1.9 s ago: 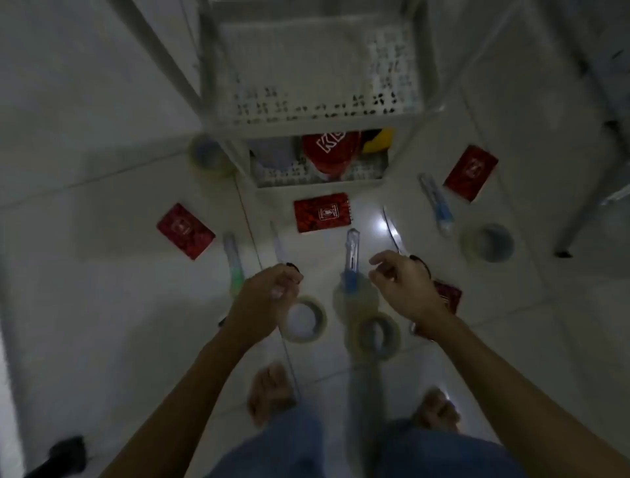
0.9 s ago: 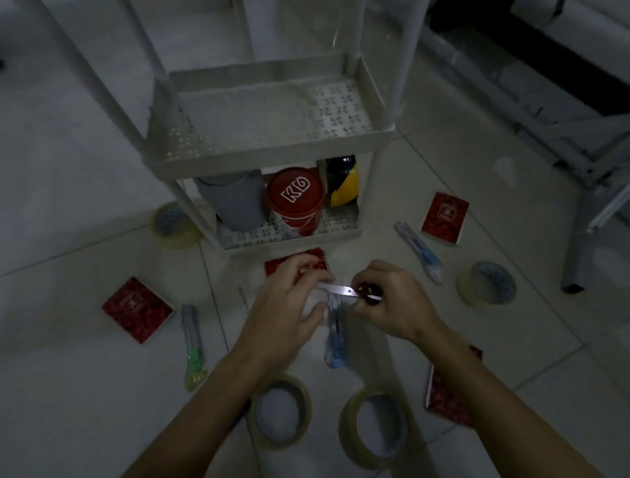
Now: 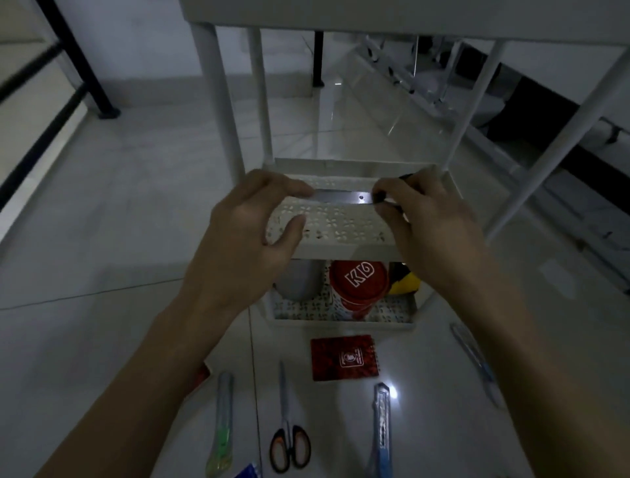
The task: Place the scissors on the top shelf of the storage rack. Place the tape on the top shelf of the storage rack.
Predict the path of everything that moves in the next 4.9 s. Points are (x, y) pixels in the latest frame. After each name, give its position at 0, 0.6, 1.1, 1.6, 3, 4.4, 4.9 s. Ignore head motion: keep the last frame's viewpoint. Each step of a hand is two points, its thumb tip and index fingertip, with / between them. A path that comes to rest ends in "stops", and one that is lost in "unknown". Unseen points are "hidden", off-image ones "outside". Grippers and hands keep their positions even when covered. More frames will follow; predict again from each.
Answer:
green-handled scissors: (360, 197) (352, 170) (319, 196) (306, 228) (306, 223) hidden hidden
orange-handled scissors: (287, 426) (287, 426) (287, 426) (287, 426) (292, 434) (298, 228) (298, 228)
left hand: (296, 211)/(302, 189) (340, 196)/(358, 199) (278, 242)/(292, 239) (267, 253)/(277, 250) (299, 438)/(300, 392) (380, 321)/(381, 320) (445, 412)/(453, 413)
right hand: (384, 203)/(383, 190) (366, 185)/(369, 210) (346, 193)/(331, 198) (338, 222)/(308, 219) (323, 421)/(309, 389) (436, 282)/(426, 273) (547, 458)/(545, 427)

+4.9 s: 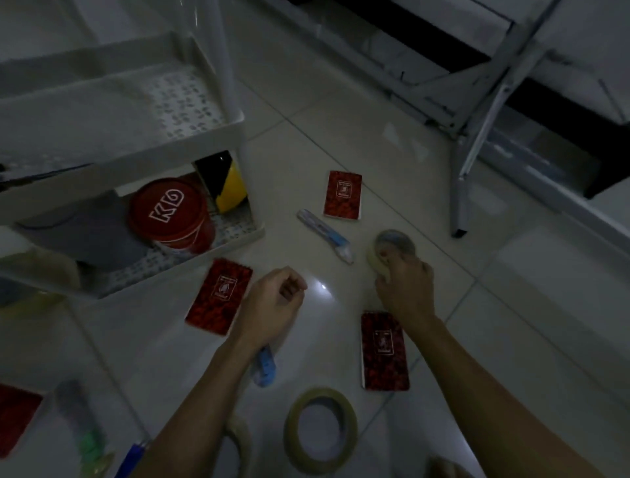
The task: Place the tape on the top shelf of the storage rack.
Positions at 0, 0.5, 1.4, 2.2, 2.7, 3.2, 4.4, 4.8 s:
pale clear tape roll: (392, 251) (319, 288) (155, 349) (118, 327) outside outside outside outside
yellowish clear tape roll: (230, 448) (216, 458) (186, 364) (149, 356) (52, 312) outside outside outside
left hand: (299, 293)/(303, 291) (234, 419)/(253, 394) (114, 339)/(174, 325) (65, 315)/(125, 299) outside/(2, 241) outside (109, 314)/(101, 313) (321, 437)/(314, 375)
right hand: (386, 281)/(382, 260) (324, 318)/(319, 297) (186, 384)/(157, 374) (110, 377)/(118, 271) outside outside (56, 167)/(50, 136) (286, 307)/(281, 309)

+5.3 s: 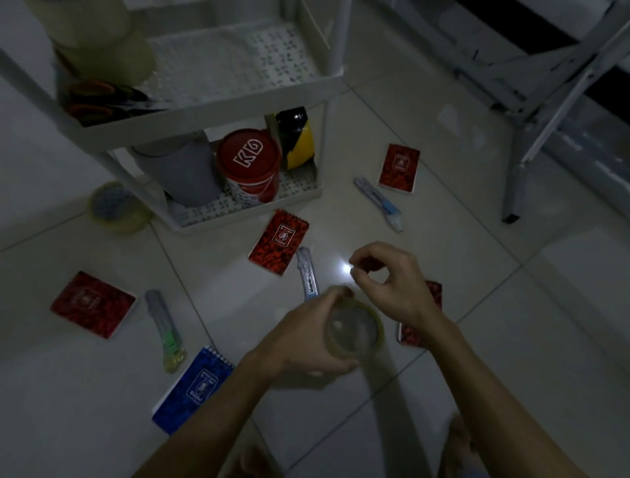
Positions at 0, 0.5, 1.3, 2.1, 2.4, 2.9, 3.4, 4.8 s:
yellowish clear tape roll: (352, 328) (265, 202) (181, 33) (188, 45) stops
yellowish clear tape roll: (118, 206) (118, 206) (118, 206) (113, 206) (124, 213) (150, 248) (193, 115) outside
left hand: (364, 360)/(357, 296) (248, 209)/(225, 176) (163, 142)/(154, 116) (133, 232)/(123, 211) (139, 236)/(135, 227) (138, 259)/(136, 241) (103, 116)/(105, 80) (188, 154)/(181, 129)
right hand: (356, 270)/(353, 266) (287, 235)/(293, 202) (206, 47)/(197, 12) (184, 210)/(181, 211) (193, 213)/(189, 214) (161, 248)/(150, 214) (204, 143)/(221, 112) (238, 113)/(238, 107)

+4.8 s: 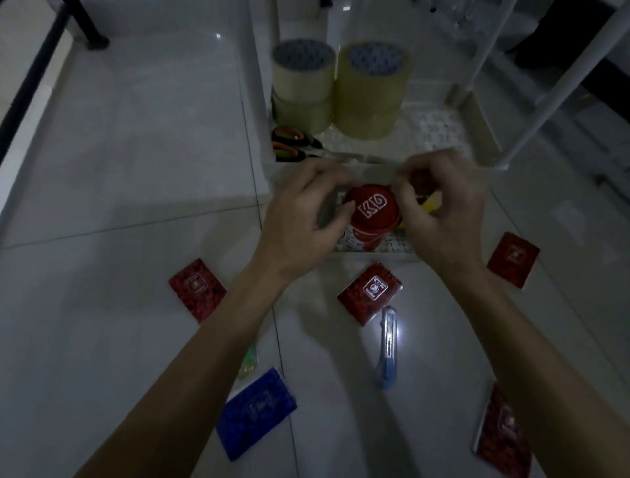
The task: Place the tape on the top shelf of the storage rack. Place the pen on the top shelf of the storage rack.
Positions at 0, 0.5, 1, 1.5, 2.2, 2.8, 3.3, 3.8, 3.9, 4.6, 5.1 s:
blue and clear pen-style cutter: (388, 347) (384, 345) (345, 333) (453, 139) (445, 109) hidden hidden (466, 137) stops
green and clear pen-style cutter: (248, 361) (248, 361) (254, 321) (371, 203) (391, 126) (447, 100) (426, 115) (437, 136) stops
blue and clear pen-style cutter: (479, 282) (479, 282) (479, 282) (479, 282) (479, 282) (479, 282) (479, 282) (479, 282) (479, 282) (482, 270) (454, 149)
left hand: (349, 200)/(350, 179) (295, 352)/(298, 348) (261, 334)/(244, 311) (375, 212)/(378, 191) (400, 125)/(392, 131) (432, 102)/(437, 116) (403, 134)/(402, 139) (445, 248)/(450, 247) (435, 264)/(441, 265) (426, 253)/(439, 250) (370, 126)/(373, 128)
right hand: (405, 179)/(405, 173) (380, 339)/(389, 323) (335, 331)/(347, 320) (449, 148)/(450, 128) (457, 116)/(451, 112) (432, 120)/(448, 116) (431, 134)/(436, 134) (487, 250)/(483, 251) (482, 274)/(481, 270) (474, 288)/(483, 274) (449, 169)/(459, 135)

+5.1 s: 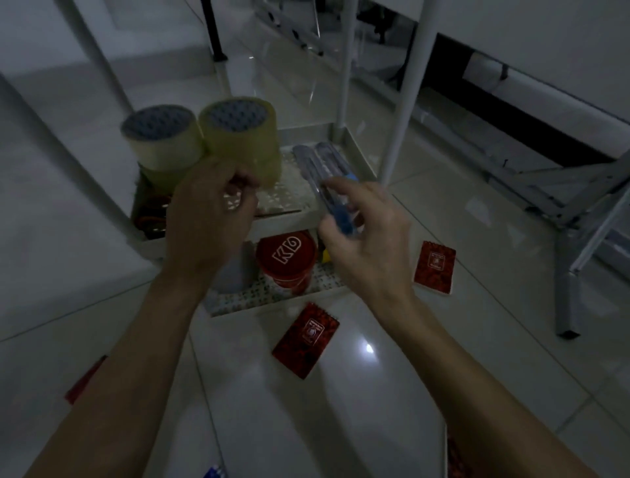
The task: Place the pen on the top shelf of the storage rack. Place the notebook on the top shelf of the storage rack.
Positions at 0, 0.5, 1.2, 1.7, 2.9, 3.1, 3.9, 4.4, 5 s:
blue and clear pen-style cutter: (327, 195) (291, 160) (302, 179) stops
red spiral notebook: (306, 339) (306, 339) (306, 339) (295, 359) (243, 402) (255, 387) (200, 375) (194, 379) (218, 383)
blue spiral notebook: (213, 473) (213, 473) (213, 473) outside (233, 375) (246, 364) (203, 336) (200, 341) (226, 351)
red spiral notebook: (87, 380) (87, 380) (87, 380) (87, 380) (87, 380) (87, 380) (104, 394) (123, 399) (199, 353)
left hand: (244, 186)/(250, 186) (260, 190)/(261, 190) (241, 374)/(246, 365) outside/(219, 457) (227, 391)/(231, 371) (243, 391)/(244, 363) (128, 400)/(92, 394) (140, 402)/(80, 396) (219, 384)/(201, 366)
right hand: (328, 215)/(328, 182) (296, 165)/(298, 172) (286, 339)/(282, 331) (278, 383)/(310, 326) (253, 386)/(247, 351) (261, 378)/(261, 346) (202, 368)/(203, 348) (195, 372)/(192, 353) (221, 375)/(223, 344)

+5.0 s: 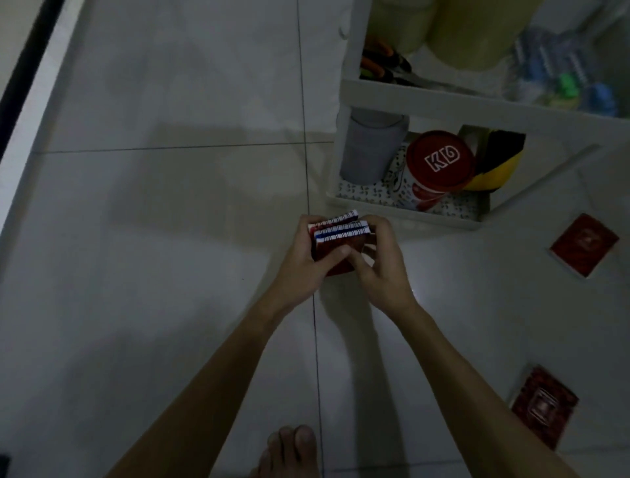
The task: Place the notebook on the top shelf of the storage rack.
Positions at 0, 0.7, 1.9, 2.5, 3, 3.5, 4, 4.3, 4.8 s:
red spiral notebook: (341, 251) (375, 257) hidden outside hidden hidden hidden hidden hidden
blue spiral notebook: (340, 232) (391, 227) hidden hidden hidden hidden hidden hidden hidden
red spiral notebook: (333, 220) (386, 221) hidden hidden hidden hidden hidden hidden hidden
dark red spiral notebook: (543, 406) (543, 406) (543, 406) (543, 406) (543, 406) (543, 406) (549, 405) (572, 336) (548, 268)
red spiral notebook: (584, 244) (584, 244) (584, 244) (584, 244) (584, 244) (584, 244) (584, 244) (584, 244) (568, 242)
left hand: (342, 252)/(331, 232) (376, 244)/(369, 225) unknown
right hand: (346, 246)/(355, 221) (381, 247)/(390, 225) unknown

